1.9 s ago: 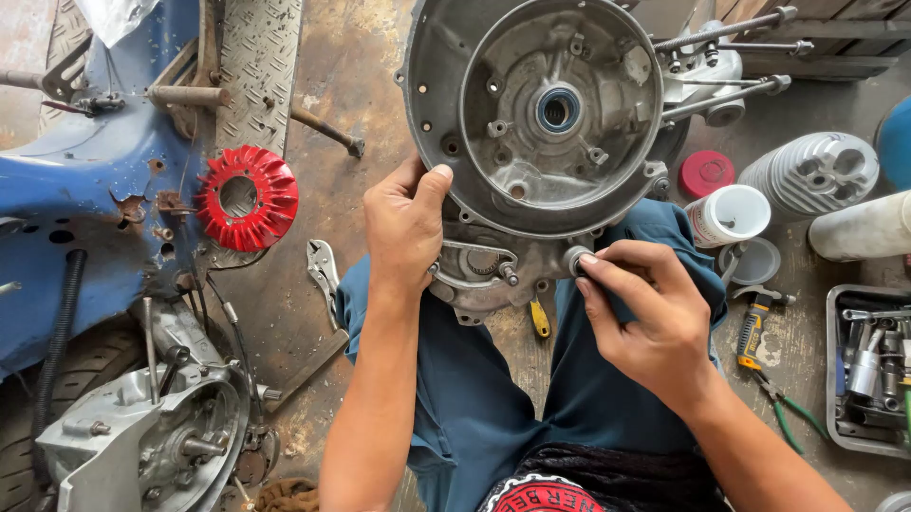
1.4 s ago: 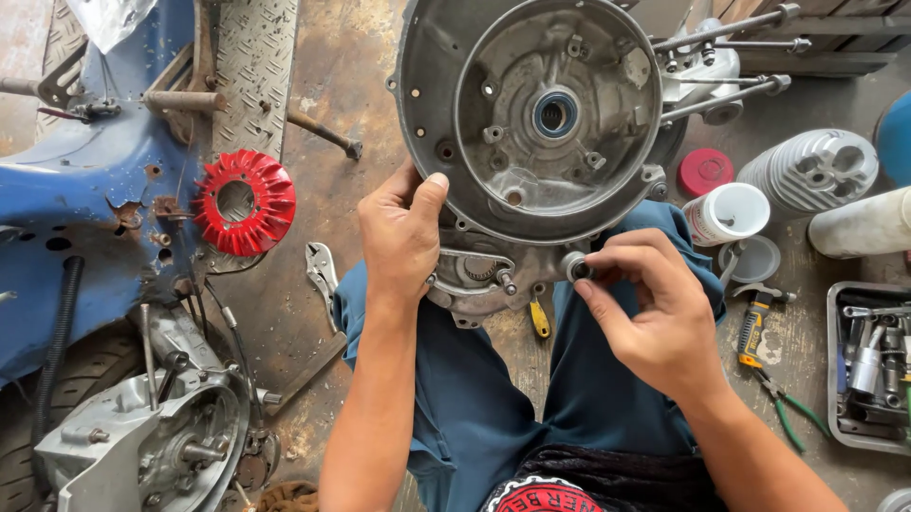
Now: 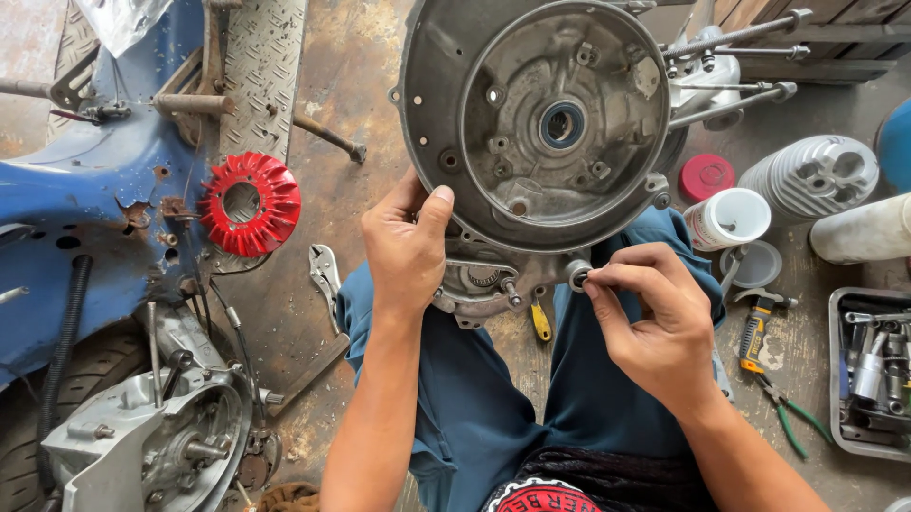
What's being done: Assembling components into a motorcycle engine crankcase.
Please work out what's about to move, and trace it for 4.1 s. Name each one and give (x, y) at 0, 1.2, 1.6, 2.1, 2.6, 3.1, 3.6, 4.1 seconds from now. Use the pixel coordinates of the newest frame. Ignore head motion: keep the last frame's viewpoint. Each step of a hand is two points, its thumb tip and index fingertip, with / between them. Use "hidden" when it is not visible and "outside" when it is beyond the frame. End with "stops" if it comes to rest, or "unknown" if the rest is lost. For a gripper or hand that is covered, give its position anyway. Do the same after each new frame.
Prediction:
right hand: (593, 275)/(593, 274) (582, 283)/(577, 279) (568, 284)/(578, 282) (565, 295)/(570, 285) (572, 284)/(581, 298) (579, 274)/(576, 276) (586, 284)/(573, 275) (587, 282)/(583, 270)

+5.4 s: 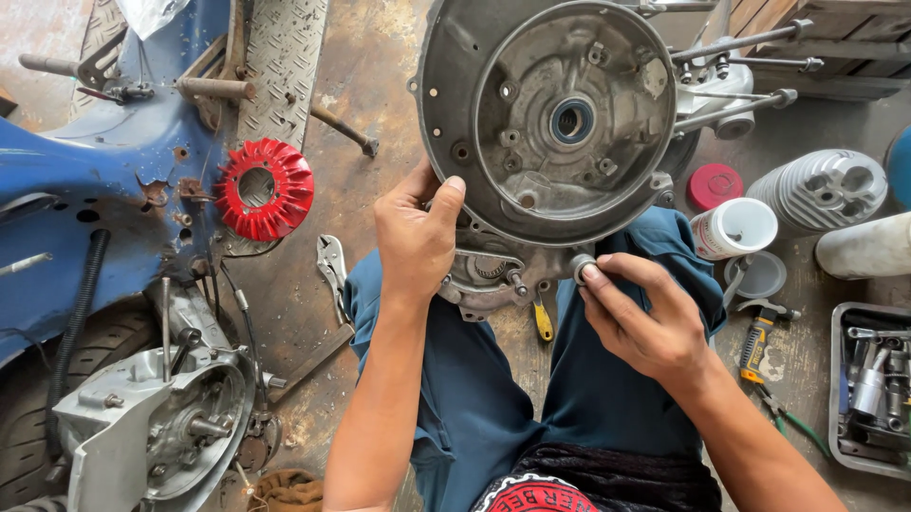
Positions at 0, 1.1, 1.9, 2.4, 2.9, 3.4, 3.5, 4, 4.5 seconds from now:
right hand: (589, 274)/(586, 267) (595, 277)/(590, 272) (595, 272)/(586, 266) (598, 275)/(584, 268) (598, 272)/(595, 265) (595, 274)/(587, 273) (596, 276)/(585, 271) (596, 276)/(590, 272) (595, 286)/(629, 257)

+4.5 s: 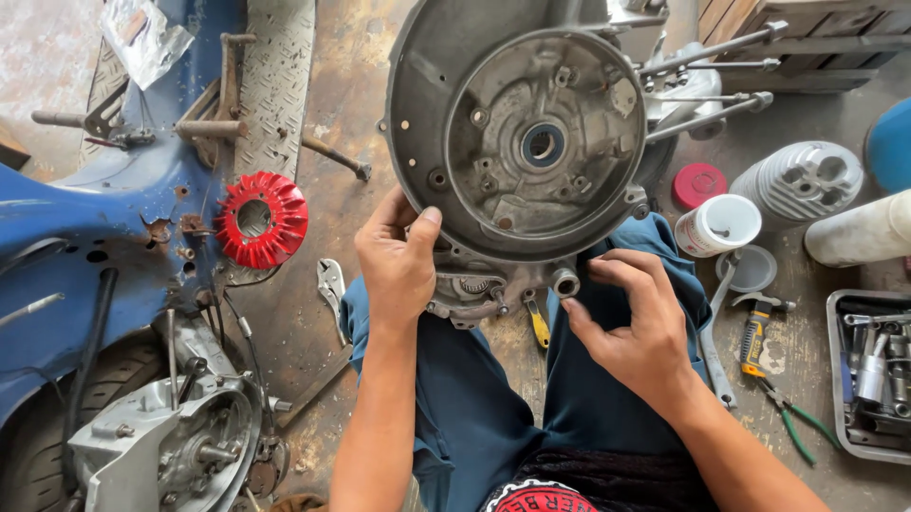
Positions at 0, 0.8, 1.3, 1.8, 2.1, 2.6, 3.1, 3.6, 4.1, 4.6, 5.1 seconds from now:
grey aluminium crankcase half: (524, 162) (484, 150) (503, 153) (514, 160) (533, 164) (558, 185) (604, 238) (623, 286) (598, 311) (542, 320) (522, 320)
yellow-handled screwdriver: hidden hidden hidden hidden hidden (690, 311) (690, 311) (690, 311) (671, 297) (659, 288) (773, 320)
left hand: (436, 212)/(426, 174) (411, 222)/(419, 206) (437, 215)/(444, 198) (441, 210)/(449, 188) (454, 211)/(466, 197) (455, 224)/(466, 238) (643, 394)/(585, 226) (630, 325)/(612, 155) (658, 236)/(631, 194) (579, 227)/(527, 216) (567, 219)/(505, 227)
right hand: (573, 291)/(601, 261) (558, 310)/(574, 230) (615, 269)/(595, 223) (624, 265)/(606, 237) (635, 250)/(623, 233) (636, 266)/(644, 254) (607, 290)/(602, 269) (611, 286)/(614, 269) (694, 274)/(655, 264) (649, 300)/(672, 292) (756, 320)/(806, 307)

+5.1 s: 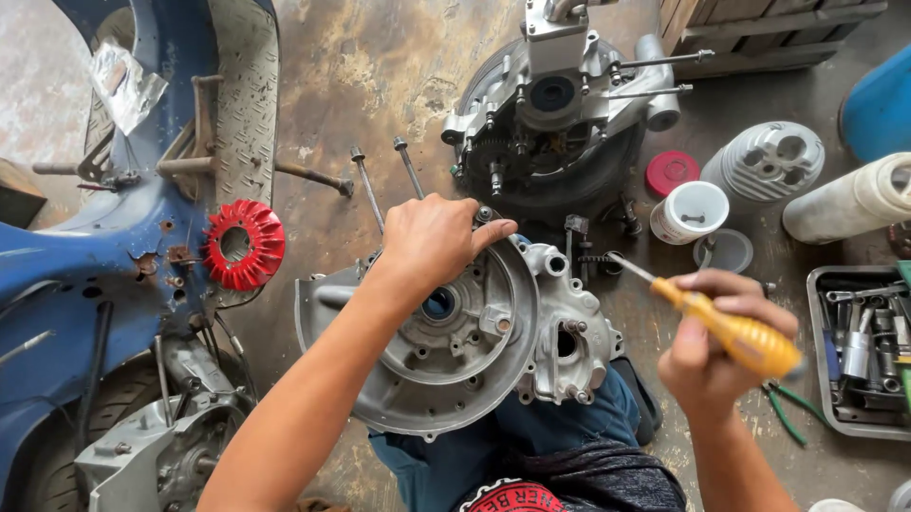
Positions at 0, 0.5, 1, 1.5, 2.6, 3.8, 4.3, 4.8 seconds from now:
grey aluminium crankcase half: (463, 327) (457, 331) (456, 322) (446, 316) (479, 329) (471, 341) stops
yellow-handled screwdriver: (712, 316) (643, 364) (616, 346) (594, 315) (600, 344) (511, 314) (521, 323) (496, 329)
left hand: (511, 225)/(457, 235) (493, 195)/(493, 173) (557, 287)/(560, 241) (559, 281)/(552, 243) (506, 222)/(472, 221) (490, 242)/(456, 244) (491, 237)/(458, 240) (491, 238)/(456, 252)
right hand: (694, 316)/(734, 302) (612, 357)/(644, 340) (584, 341)/(604, 312) (570, 314)/(577, 273) (561, 332)/(610, 321) (484, 303)/(487, 281) (491, 310)/(500, 294) (467, 313)/(470, 293)

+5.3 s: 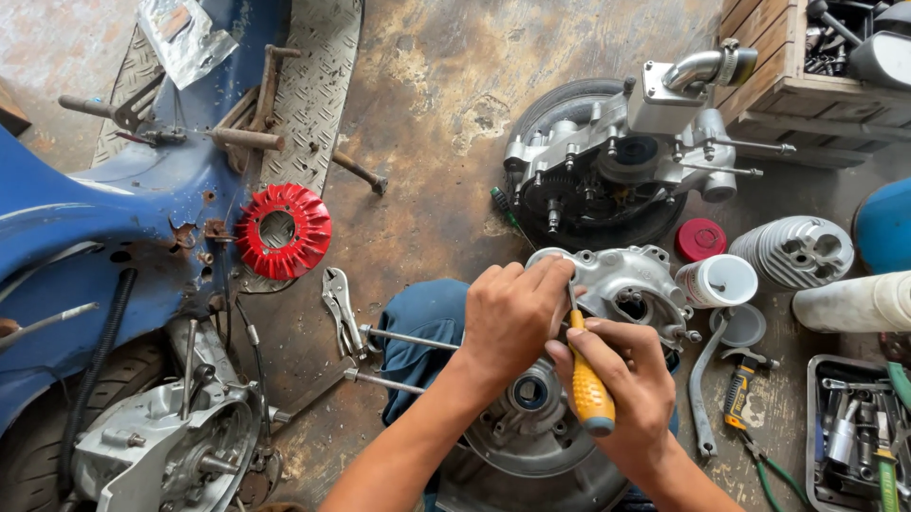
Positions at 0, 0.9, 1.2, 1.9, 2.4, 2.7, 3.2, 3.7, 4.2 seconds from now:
yellow-handled screwdriver: (585, 367) (579, 400) (567, 392) (549, 401) (614, 403) (610, 399) (620, 399) (606, 401) (617, 409)
left hand: (573, 280)/(565, 264) (529, 305)/(527, 291) (528, 306)/(528, 296) (532, 302)/(534, 297) (521, 299)/(531, 295) stops
right hand: (555, 349)/(573, 330) (554, 384)/(570, 362) (546, 378)/(558, 355) (536, 395)/(534, 369) (584, 389)/(603, 373) (582, 388)/(599, 360) (590, 381)/(614, 362) (577, 382)/(595, 362) (586, 389)/(609, 374)

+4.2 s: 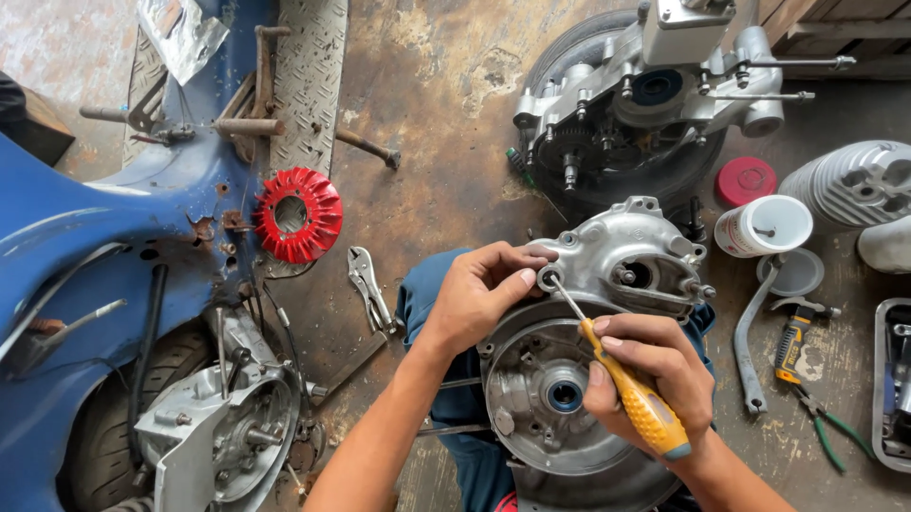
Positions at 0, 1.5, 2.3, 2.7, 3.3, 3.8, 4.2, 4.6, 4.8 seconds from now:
grey aluminium crankcase half: (584, 353) (586, 355) (590, 353) (587, 353) (564, 348) (566, 341) (573, 338) (569, 321) (569, 318)
yellow-handled screwdriver: (626, 381) (623, 376) (615, 380) (640, 399) (672, 386) (674, 378) (660, 366) (644, 356) (641, 356)
left hand: (528, 278)/(538, 275) (548, 298)/(536, 283) (548, 297)/(537, 283) (549, 300)/(540, 280) (540, 294)/(535, 280) (542, 295)/(527, 273) (565, 314)/(553, 255) stops
right hand: (595, 362)/(615, 346) (586, 357)/(612, 340) (581, 361)/(607, 344) (603, 369)/(634, 359) (652, 369)/(690, 356) (662, 362)/(693, 351) (642, 372)/(678, 346) (636, 359)/(665, 344) (633, 357)/(665, 344)

